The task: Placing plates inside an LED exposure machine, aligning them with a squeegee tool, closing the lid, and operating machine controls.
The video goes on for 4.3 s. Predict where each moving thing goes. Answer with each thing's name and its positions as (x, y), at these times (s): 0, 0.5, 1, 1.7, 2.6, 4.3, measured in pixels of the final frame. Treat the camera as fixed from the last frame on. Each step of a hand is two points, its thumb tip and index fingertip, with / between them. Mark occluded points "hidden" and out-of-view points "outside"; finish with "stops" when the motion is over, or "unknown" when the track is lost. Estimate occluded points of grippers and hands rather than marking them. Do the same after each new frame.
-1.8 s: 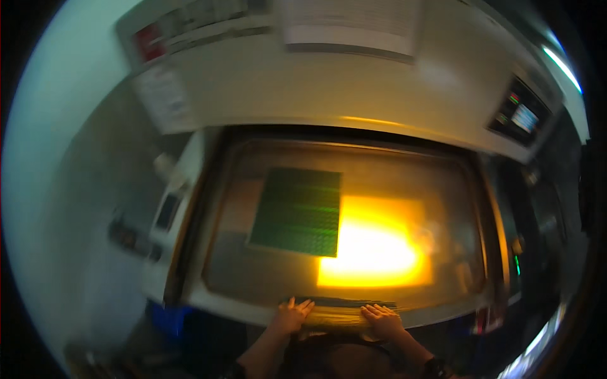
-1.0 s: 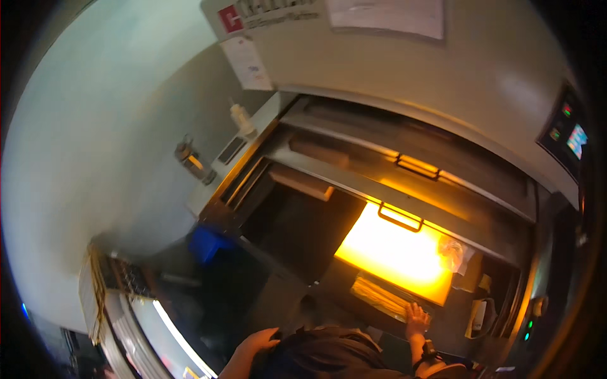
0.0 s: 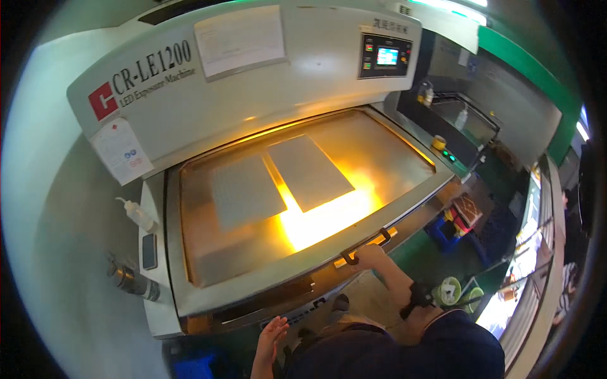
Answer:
grey plate: (310, 171) hidden hidden (405, 248) (514, 325) (514, 325)
upper exposure frame with lid: (303, 194) (317, 183) (296, 170) stops
left hand: (282, 327)/(277, 317) (219, 303)/(213, 251) (244, 227)/(224, 225) (283, 255)/(271, 241) (377, 294)/(376, 282) (365, 355)/(360, 354)
right hand: (354, 270)/(360, 260) (387, 228)/(405, 205) (363, 212)/(377, 196) (408, 297)/(407, 299) (456, 341)/(450, 336) outside

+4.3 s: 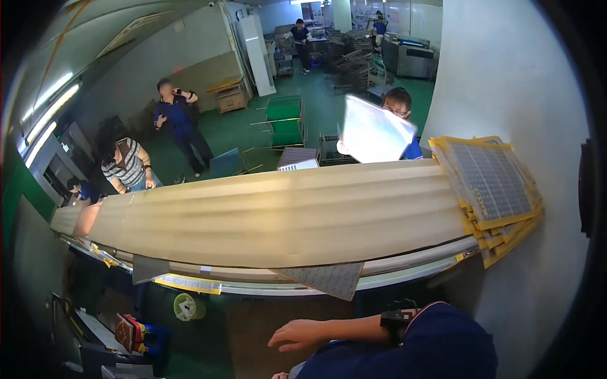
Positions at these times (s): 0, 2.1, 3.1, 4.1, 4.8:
right hand: (285, 351)/(275, 345) outside unknown

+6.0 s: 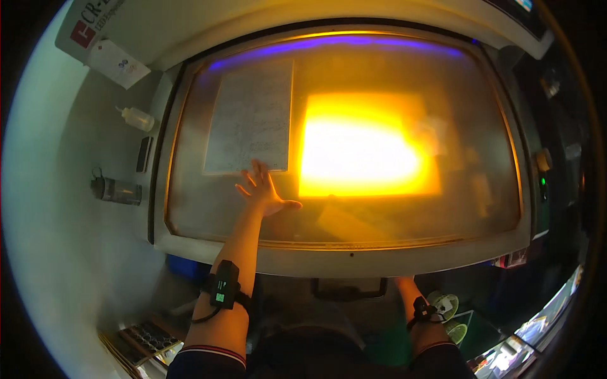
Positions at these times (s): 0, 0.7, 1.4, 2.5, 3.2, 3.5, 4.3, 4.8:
yellow squeegee: (358, 227) (425, 330) (310, 263) (257, 67) (256, 217) (256, 202) (277, 73) (303, 206)
left hand: (300, 209)/(262, 163) (298, 193)/(263, 153) (258, 262)/(260, 236) (216, 80)/(220, 70) (211, 232)/(221, 207) (211, 212)/(223, 186) (234, 86)/(241, 77) (234, 220)/(248, 203)
right hand: (392, 258)/(396, 252) (401, 361)/(405, 354) (365, 283)/(358, 269) (294, 68)/(282, 57) (299, 237)/(288, 214) (307, 208)/(290, 185) (320, 75)/(304, 61) (355, 200)/(356, 181)

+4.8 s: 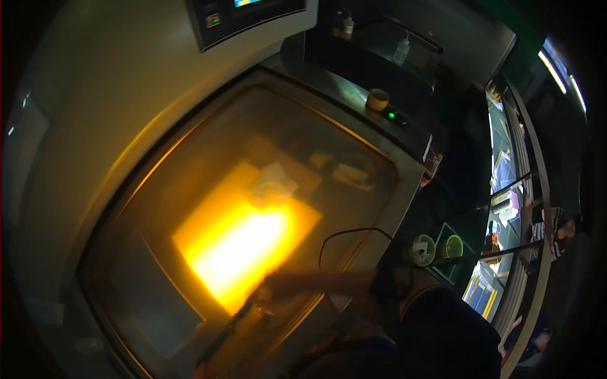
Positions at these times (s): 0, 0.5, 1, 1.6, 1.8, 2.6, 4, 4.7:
yellow squeegee: (237, 332) (232, 334) (246, 339) (129, 252) (122, 235) (211, 328) hidden hidden
upper exposure frame with lid: (242, 232) (242, 232) (242, 232) (242, 232) (242, 232) (211, 214) hidden hidden
lower exposure frame with lid: hidden hidden hidden hidden hidden hidden (202, 268) outside
left hand: (213, 376)/(206, 359) (225, 376)/(218, 363) outside/(221, 366) (116, 288)/(111, 271) (112, 269)/(109, 253) (207, 367)/(187, 348) outside unknown
right hand: (262, 296)/(250, 281) (389, 136)/(402, 117) (296, 298)/(271, 283) (155, 228)/(136, 228) (151, 209)/(132, 209) (249, 309)/(223, 307) (283, 324)/(289, 308) (235, 374)/(228, 372)

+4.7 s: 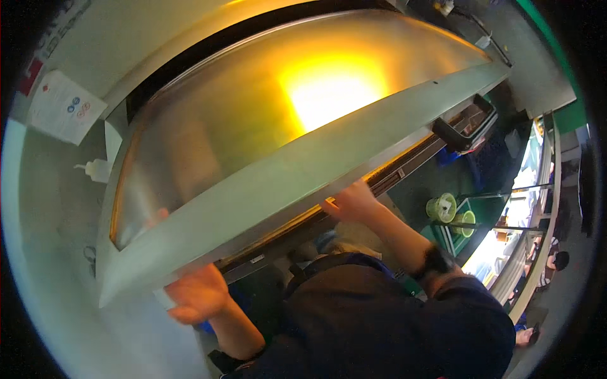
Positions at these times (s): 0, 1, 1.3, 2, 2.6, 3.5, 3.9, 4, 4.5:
green circuit board: hidden (318, 149) (439, 254) (410, 377) stops
left hand: (173, 320)/(143, 240) (131, 210)/(98, 164) unknown
right hand: (325, 198)/(324, 189) (338, 180)/(343, 182) (418, 286)/(409, 285) (390, 350)/(387, 341) (370, 345)/(366, 341) (307, 320)/(307, 315) (285, 335)/(283, 326) (312, 350)/(304, 340) (382, 337)/(377, 331)

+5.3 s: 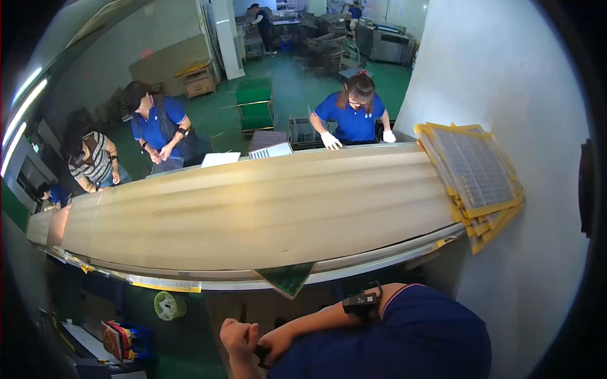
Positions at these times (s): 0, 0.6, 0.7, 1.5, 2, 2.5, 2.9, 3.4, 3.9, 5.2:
left hand: (253, 323)/(249, 329) (284, 362)/(289, 363) (274, 371)/(281, 374) (263, 374)/(268, 371) (277, 366)/(280, 367) (300, 363)/(298, 360) outside outside outside outside
right hand: (266, 364)/(265, 362) (284, 352)/(290, 358) (293, 364)/(292, 365) (288, 376)/(278, 378) (323, 344)/(311, 345) (310, 351)/(309, 349) (271, 355)/(279, 357) outside outside outside

